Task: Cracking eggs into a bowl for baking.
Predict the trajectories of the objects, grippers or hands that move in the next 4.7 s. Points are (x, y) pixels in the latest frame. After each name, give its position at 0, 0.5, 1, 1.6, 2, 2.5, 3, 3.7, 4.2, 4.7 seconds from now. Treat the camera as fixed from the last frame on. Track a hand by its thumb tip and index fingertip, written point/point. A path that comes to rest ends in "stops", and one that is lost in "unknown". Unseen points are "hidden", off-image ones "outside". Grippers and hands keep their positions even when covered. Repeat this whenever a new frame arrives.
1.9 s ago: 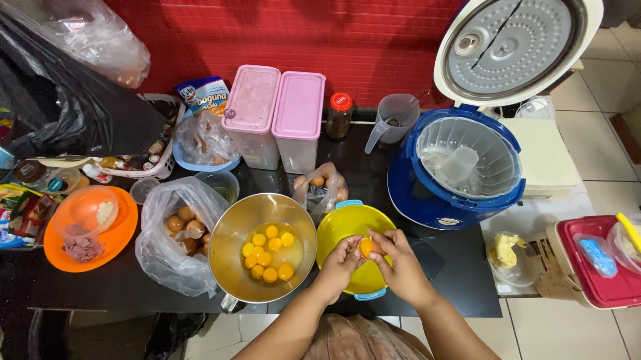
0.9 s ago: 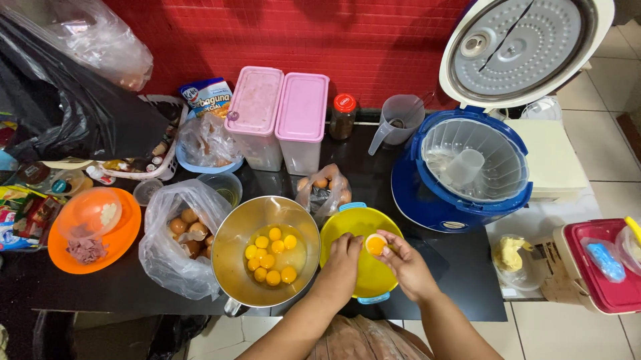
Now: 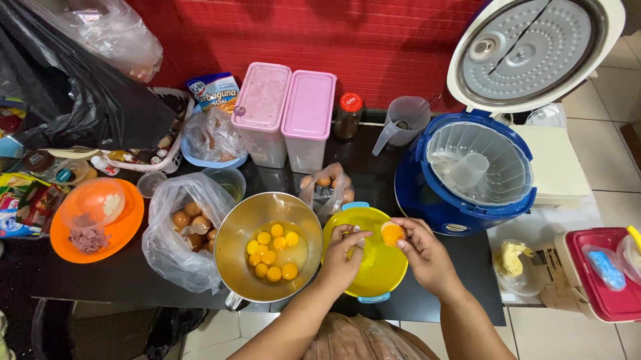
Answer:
brown eggshell half: (393, 234) (381, 244) (380, 246) (379, 248) (381, 248) (397, 242) (310, 246) hidden hidden hidden
brown eggshell half: (358, 240) (356, 238) (357, 240) (360, 245) (360, 245) (353, 259) (249, 247) (205, 231) (203, 240) (194, 233)
left hand: (362, 246)/(370, 235) (371, 257)/(372, 246) (365, 253)/(364, 254) (368, 258)/(366, 260) (366, 260)/(364, 258) (358, 258)/(354, 254) (262, 262)/(263, 250) (213, 233)/(200, 220) (203, 249)/(195, 228) (201, 255)/(197, 237)
right hand: (397, 242)/(392, 222) (384, 253)/(381, 233) (383, 254)/(381, 235) (383, 256)/(380, 237) (386, 256)/(382, 238) (405, 246)/(398, 230) (318, 244)/(307, 233) (216, 220)/(212, 195) (341, 192)/(336, 189) (322, 181)/(325, 181)

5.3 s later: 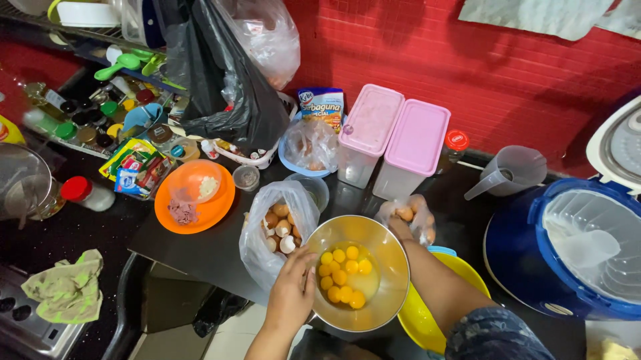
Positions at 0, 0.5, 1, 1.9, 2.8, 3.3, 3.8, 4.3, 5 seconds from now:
brown egg: hidden (421, 253) (413, 286) (449, 307) (443, 309) (448, 304) (468, 305) (478, 312) (446, 303)
left hand: (313, 270)/(315, 256) (337, 287)/(340, 271) (342, 288)/(345, 273) (446, 320)/(446, 293) (451, 327)/(443, 306) (439, 303)/(442, 290) (426, 296)/(437, 289) (430, 295)/(440, 287) (436, 307)/(435, 287)
right hand: (392, 221)/(391, 223) (414, 266)/(415, 243) (407, 301)/(407, 273) (461, 292)/(441, 292) (447, 321)/(432, 311) (462, 310)/(445, 298) (476, 314)/(460, 289) (478, 322)/(472, 301) (445, 317)/(448, 294)

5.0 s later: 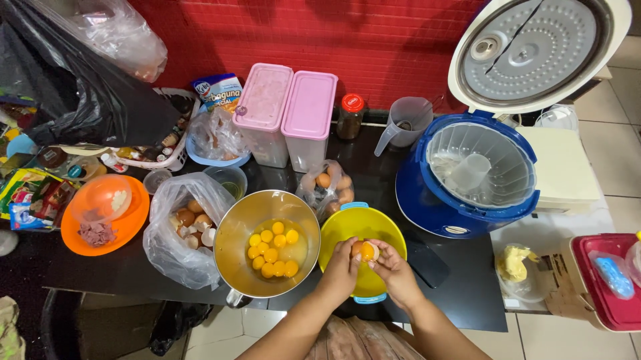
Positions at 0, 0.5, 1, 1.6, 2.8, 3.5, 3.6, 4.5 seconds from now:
brown egg: (369, 251) (385, 240) (380, 247) hidden (391, 236) (386, 241) (389, 241) hidden
brown eggshell half: (357, 249) (352, 248) (362, 247) (361, 244) (353, 231) (353, 244) (355, 246) (207, 227)
left hand: (358, 256)/(355, 238) (354, 258)/(349, 239) (364, 251)/(362, 240) (356, 244)/(360, 235) (364, 246)/(371, 233) (353, 264)/(359, 257) (360, 262)/(369, 253) (205, 223)/(212, 217)
right hand: (369, 263)/(369, 243) (386, 254)/(388, 230) (380, 262)/(382, 236) (393, 255)/(381, 235) (396, 251)/(387, 227) (390, 256)/(384, 231) (394, 254)/(389, 231) (290, 250)/(273, 244)

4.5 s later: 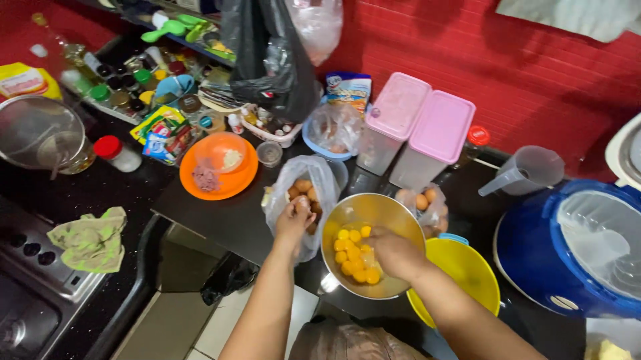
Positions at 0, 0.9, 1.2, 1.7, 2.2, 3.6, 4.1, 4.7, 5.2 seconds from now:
brown egg: hidden hidden hidden hidden (437, 208) (438, 272) (452, 285) (447, 288) (450, 290)
left hand: (303, 202)/(306, 198) (309, 224)/(308, 205) (309, 228)/(311, 212) (313, 238)/(316, 220) (328, 248)/(332, 232) (424, 272)/(435, 255) (452, 288)/(448, 273) (450, 299)/(450, 280) (444, 291)/(446, 279)
right hand: (378, 257)/(362, 245) (427, 210)/(424, 205) (416, 212)/(413, 205) (405, 209)/(402, 200) (435, 215)/(431, 198) (448, 274)/(440, 263) (459, 295)/(453, 274) (451, 296)/(445, 282) (464, 294)/(453, 290)

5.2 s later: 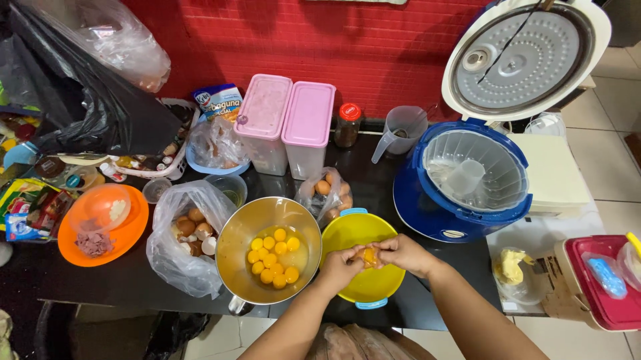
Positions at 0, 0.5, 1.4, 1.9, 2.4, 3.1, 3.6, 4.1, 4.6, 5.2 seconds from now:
brown egg: (369, 257) (382, 251) (367, 256) (366, 258) (373, 247) (379, 251) (372, 253) (382, 250) (368, 253) (375, 250)
left hand: (363, 261)/(364, 249) (353, 254)/(357, 239) (348, 259)/(347, 243) (356, 265)/(356, 245) (347, 269)/(350, 247) (355, 253)/(349, 237) (358, 255)/(358, 245) (353, 250)/(357, 239) (353, 252)/(350, 237) (352, 256)/(350, 235)
right hand: (379, 256)/(371, 257) (382, 259)/(376, 244) (367, 267)/(366, 246) (366, 267)/(364, 250) (375, 257)/(373, 240) (381, 260)/(379, 242) (375, 263)/(375, 244) (386, 261)/(381, 242) (369, 264)/(367, 243) (377, 259)/(375, 241)

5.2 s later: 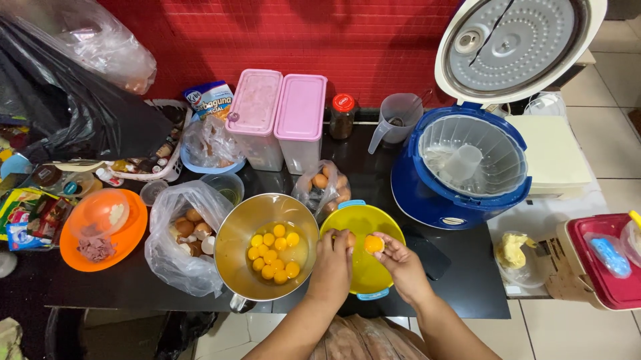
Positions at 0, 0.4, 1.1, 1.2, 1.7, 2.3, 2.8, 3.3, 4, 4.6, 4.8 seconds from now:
brown eggshell half: (349, 240) (351, 240) (359, 244) (356, 243) (355, 248) (353, 237) (349, 240) (343, 241) (257, 244) (208, 248) (194, 248)
left hand: (350, 252)/(347, 231) (354, 248)/(350, 231) (347, 240)/(354, 234) (345, 238)/(352, 232) (352, 240)/(352, 237) (357, 240)/(349, 227) (350, 250)/(349, 234) (336, 243)/(334, 232) (251, 252)/(247, 241) (210, 253)/(187, 237) (193, 262)/(175, 241)
right hand: (376, 254)/(373, 235) (381, 251)/(378, 231) (375, 255)/(375, 231) (380, 254)/(378, 231) (371, 259)/(368, 237) (371, 254)/(367, 236) (383, 243)/(380, 223) (379, 249)/(373, 232) (305, 240)/(292, 235) (223, 219)/(196, 203) (310, 174)/(309, 169)

